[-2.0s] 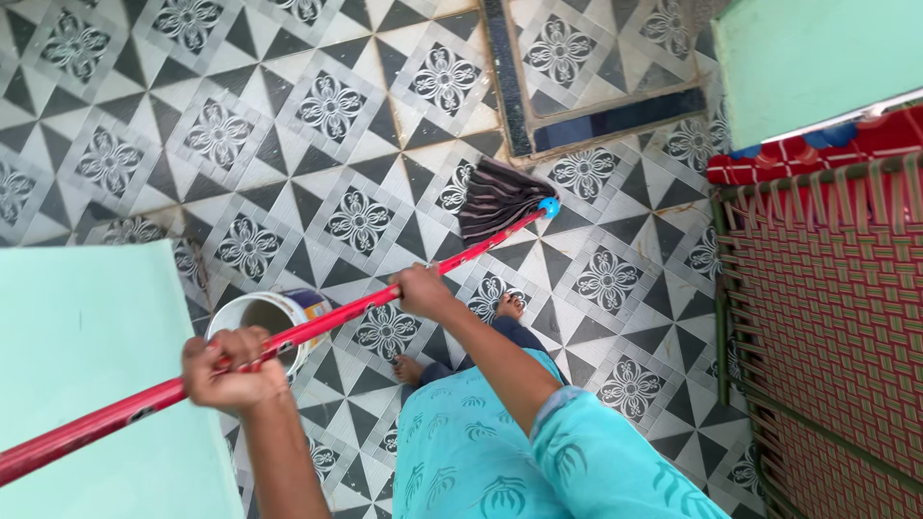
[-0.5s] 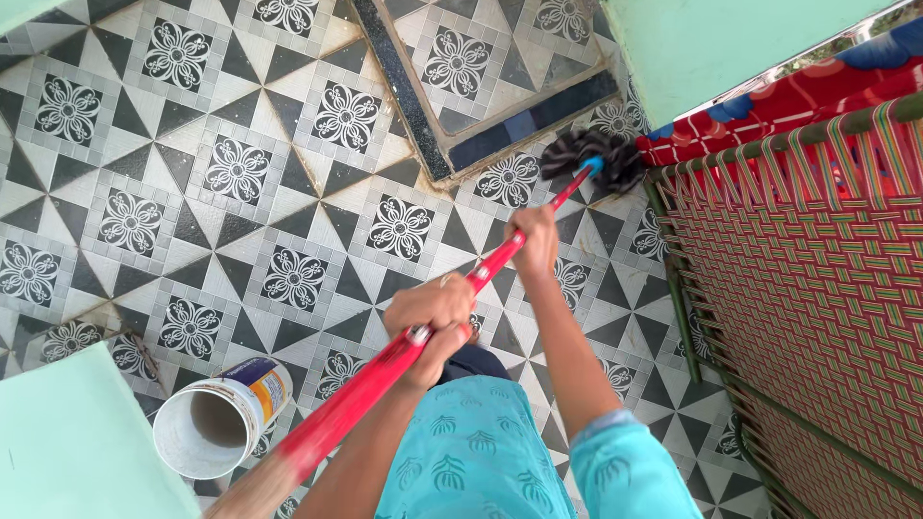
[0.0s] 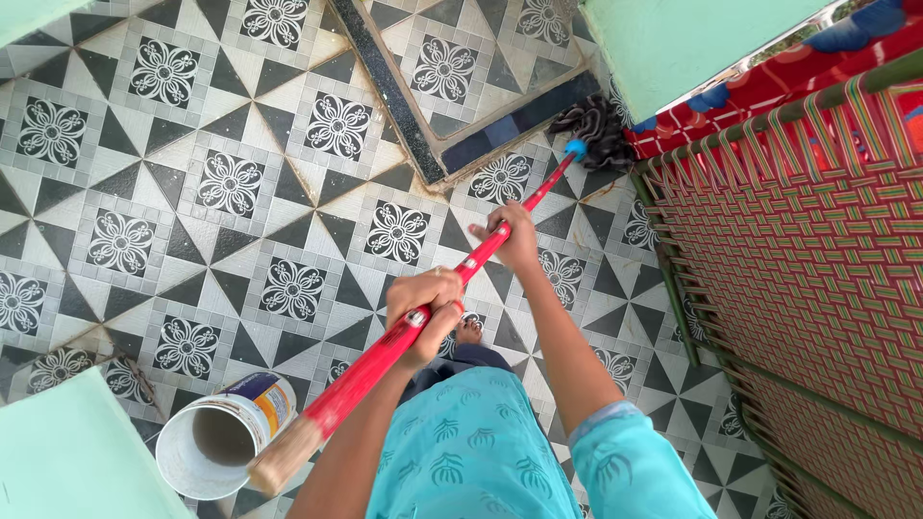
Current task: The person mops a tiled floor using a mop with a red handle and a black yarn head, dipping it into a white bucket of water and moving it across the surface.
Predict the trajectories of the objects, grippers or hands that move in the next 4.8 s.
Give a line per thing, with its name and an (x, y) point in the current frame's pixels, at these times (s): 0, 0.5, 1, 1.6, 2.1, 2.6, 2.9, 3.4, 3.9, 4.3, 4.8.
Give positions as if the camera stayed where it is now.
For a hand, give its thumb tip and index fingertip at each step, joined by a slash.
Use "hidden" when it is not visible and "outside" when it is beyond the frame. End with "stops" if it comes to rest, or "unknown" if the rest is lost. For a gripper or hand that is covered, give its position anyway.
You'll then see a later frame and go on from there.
red-handled mop with black yarn head: (487, 248) (271, 378) (298, 315) (473, 184) (412, 281) (203, 366) (236, 358) (444, 199) (395, 262) (169, 409) outside
left hand: (453, 305)/(428, 313) (116, 516)/outside (117, 408)/(102, 422) (420, 185)/(397, 197) (324, 303)/(306, 318) outside outside/(0, 501) (348, 211)/(342, 229) (297, 313)/(278, 330) outside outside
right hand: (472, 230)/(498, 232) (288, 338)/(319, 346) (331, 300)/(333, 298) (485, 178)/(504, 187) (434, 262)/(458, 268) (231, 342)/(266, 342) (269, 356)/(270, 349) (467, 205)/(478, 197) (407, 249)/(432, 253) (202, 374)/(230, 377) outside

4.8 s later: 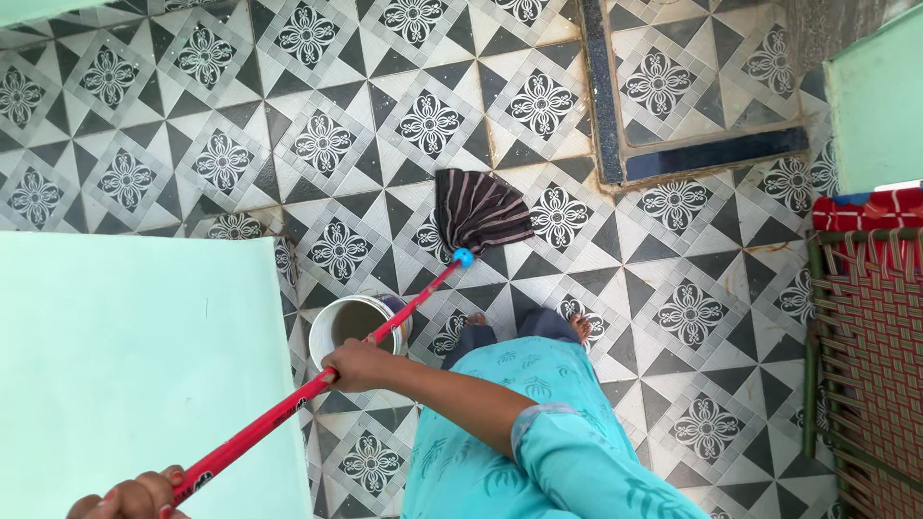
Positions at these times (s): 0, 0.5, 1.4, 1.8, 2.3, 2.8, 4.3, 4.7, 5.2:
red-handled mop with black yarn head: (317, 383) (505, 298) (604, 305) (454, 321) (274, 394) (298, 393) (208, 190) (219, 312) (229, 252)
left hand: (136, 484)/(129, 517) (382, 319)/(378, 334) (571, 315)/(548, 326) (388, 374)/(368, 396) outside outside (104, 245)/(108, 263) (124, 449)/(145, 463) (112, 371)/(125, 388)
right hand: (328, 392)/(338, 382) (507, 304)/(511, 301) (599, 298)/(612, 297) (459, 303)/(480, 299) (301, 376)/(304, 362) (335, 367)/(334, 367) (261, 197)/(258, 190) (258, 311)/(247, 307) (263, 253)/(261, 252)

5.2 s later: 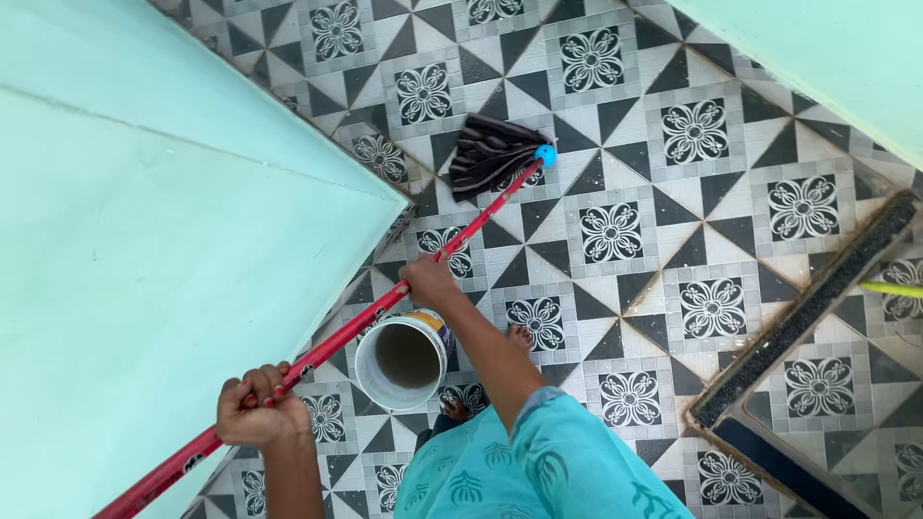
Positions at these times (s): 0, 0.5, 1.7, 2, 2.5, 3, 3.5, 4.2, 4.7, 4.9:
red-handled mop with black yarn head: (392, 297) (574, 305) (322, 289) (320, 308) (504, 287) (591, 368) (350, 324) (312, 403) (546, 456) (551, 442)
left hand: (244, 388)/(243, 411) (495, 284)/(475, 298) (228, 361)/(214, 405) (134, 365)/(120, 401) (406, 247)/(391, 263) (571, 363)/(542, 359) (212, 380)/(190, 401) (129, 462)/(119, 491) (524, 440)/(508, 458) (540, 451)/(513, 454)
right hand: (409, 289)/(407, 286) (574, 306)/(582, 304) (347, 274)/(353, 264) (366, 297)/(359, 295) (520, 279)/(518, 279) (591, 355)/(604, 361) (387, 294)/(403, 288) (349, 377)/(360, 366) (546, 433)/(563, 439) (555, 407)/(566, 423)

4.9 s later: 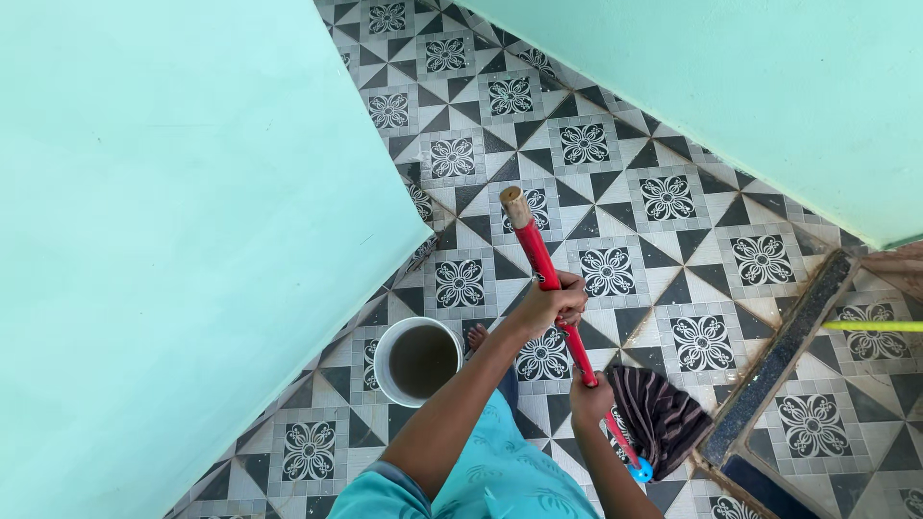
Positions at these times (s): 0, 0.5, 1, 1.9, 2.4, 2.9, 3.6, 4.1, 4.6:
red-handled mop with black yarn head: (580, 355) (547, 177) (474, 65) (498, 149) (529, 129) (489, 44) (489, 46) (466, 73) (476, 58)
left hand: (584, 302)/(562, 305) (550, 121)/(532, 122) (459, 17)/(449, 24) (525, 81)/(541, 85) (549, 60)/(564, 63) (516, 3)/(518, 11) outside/(482, 11) outside (449, 27)/(459, 25)
right hand: (575, 361)/(584, 379) (542, 191)/(548, 202) (484, 93)/(477, 106) (485, 202)/(482, 195) (516, 180)/(516, 175) (477, 85)/(481, 80) (482, 90)/(495, 88) (454, 137)/(460, 128) (483, 103)/(480, 105)

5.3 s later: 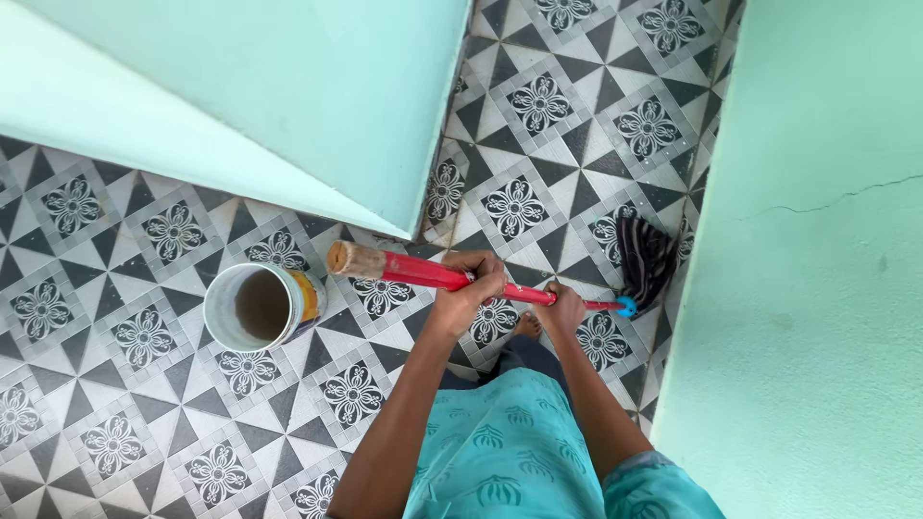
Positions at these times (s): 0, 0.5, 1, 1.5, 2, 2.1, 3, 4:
red-handled mop with black yarn head: (534, 296) (338, 313) (298, 371) (488, 345) (501, 327) (487, 312) (296, 372) (502, 429)
left hand: (503, 276)/(477, 288) (267, 363)/(247, 389) (141, 440)/(124, 476) (418, 332)/(406, 352) (466, 303)/(449, 317) (452, 287)/(431, 298) (141, 400)/(139, 424) (485, 426)/(463, 431)
right hand: (540, 296)/(546, 297) (349, 293)/(372, 290) (329, 349)/(340, 347) (502, 332)/(510, 334) (503, 322)/(520, 334) (489, 305)/(507, 314) (335, 363)/(346, 349) (503, 415)/(516, 419)

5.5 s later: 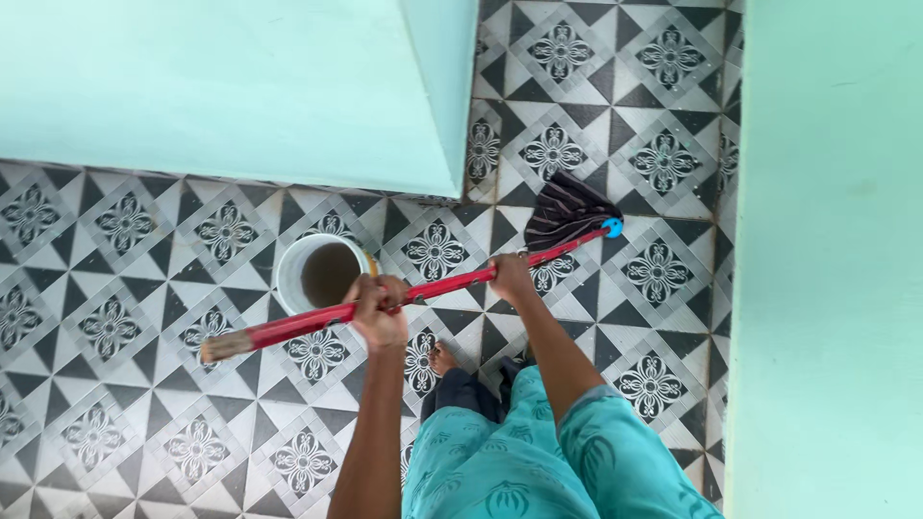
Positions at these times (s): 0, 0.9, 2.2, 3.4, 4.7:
red-handled mop with black yarn head: (473, 277) (626, 378) (447, 260) (605, 275) (298, 404)
left hand: (380, 286)/(373, 302) (667, 345)/(647, 342) (386, 309)/(383, 341) (577, 231)/(566, 247) (110, 493)/(111, 515)
right hand: (492, 272)/(492, 273) (606, 385)/(612, 392) (437, 266)/(451, 260) (603, 286)/(616, 286) (332, 392)/(341, 383)

